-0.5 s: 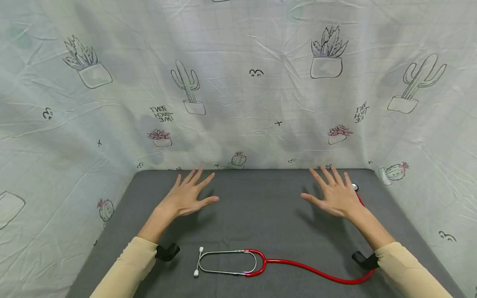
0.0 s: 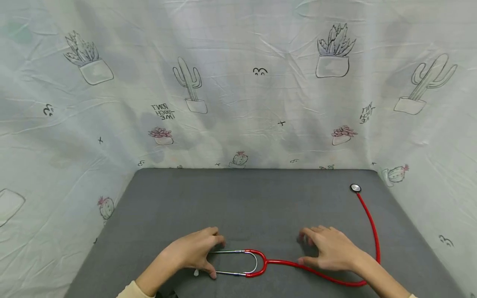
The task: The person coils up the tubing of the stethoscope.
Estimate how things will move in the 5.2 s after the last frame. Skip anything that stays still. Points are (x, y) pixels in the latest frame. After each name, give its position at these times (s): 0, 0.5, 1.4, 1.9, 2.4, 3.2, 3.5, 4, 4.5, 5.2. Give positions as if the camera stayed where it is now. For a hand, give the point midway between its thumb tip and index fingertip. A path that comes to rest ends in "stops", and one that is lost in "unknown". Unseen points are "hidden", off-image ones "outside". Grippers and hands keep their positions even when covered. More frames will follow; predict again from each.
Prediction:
red stethoscope: (266, 261) (266, 261) (283, 260) (293, 247) (279, 218) (259, 194) (259, 193) (244, 187) (257, 197) (273, 211)
left hand: (216, 266) (210, 270) (227, 253) (246, 248) (241, 228) (238, 211) (238, 209) (226, 198) (235, 205) (248, 224)
right hand: (296, 252) (326, 285) (287, 240) (252, 211) (250, 219) (248, 234) (248, 236) (257, 242) (264, 208) (269, 168)

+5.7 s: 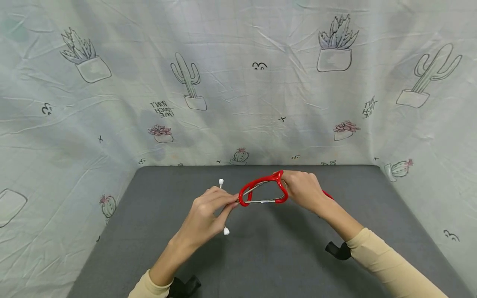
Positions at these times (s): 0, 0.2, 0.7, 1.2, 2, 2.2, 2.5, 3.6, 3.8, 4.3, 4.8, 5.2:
red stethoscope: (261, 188) (253, 183) (244, 179) (244, 182) (241, 178) (234, 176) (243, 190) (281, 225) (275, 216) (262, 196) (253, 182) (248, 179)
left hand: (236, 205) (231, 199) (224, 192) (225, 194) (224, 190) (219, 188) (225, 198) (256, 231) (251, 226) (239, 208) (233, 194) (231, 191)
right hand: (277, 183) (273, 201) (265, 224) (263, 239) (274, 244) (274, 248) (276, 236) (280, 173) (279, 179) (271, 209) (266, 227) (265, 232)

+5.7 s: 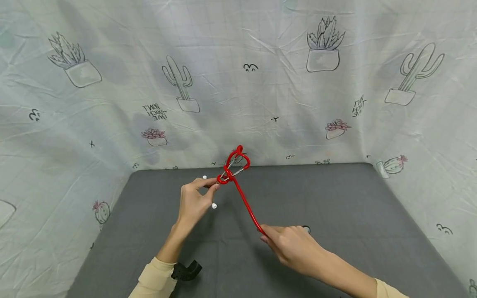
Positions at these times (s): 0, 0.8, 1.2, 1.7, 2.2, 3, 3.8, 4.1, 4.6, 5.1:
red stethoscope: (233, 171) (247, 196) (267, 212) (269, 212) (259, 199) (250, 188) (248, 182) (247, 185) (248, 187) (249, 191)
left hand: (217, 185) (229, 205) (246, 221) (248, 222) (239, 210) (233, 201) (231, 194) (228, 196) (229, 198) (232, 202)
right hand: (260, 240) (270, 198) (273, 170) (271, 168) (271, 195) (256, 224) (260, 223) (266, 218) (270, 227) (262, 221)

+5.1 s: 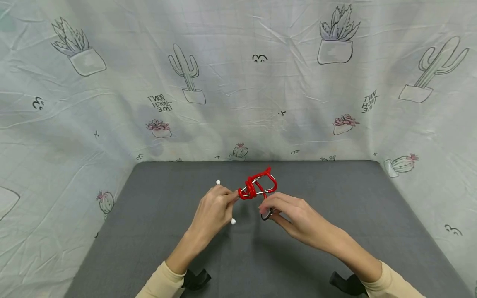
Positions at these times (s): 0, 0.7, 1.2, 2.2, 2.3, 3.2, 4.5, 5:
red stethoscope: (253, 187) (253, 189) (255, 186) (259, 182) (259, 182) (259, 191) (264, 210) (263, 212)
left hand: (234, 198) (236, 200) (238, 198) (241, 193) (240, 193) (240, 202) (247, 216) (244, 217)
right hand: (264, 218) (264, 187) (265, 185) (274, 170) (274, 170) (268, 179) (258, 215) (257, 216)

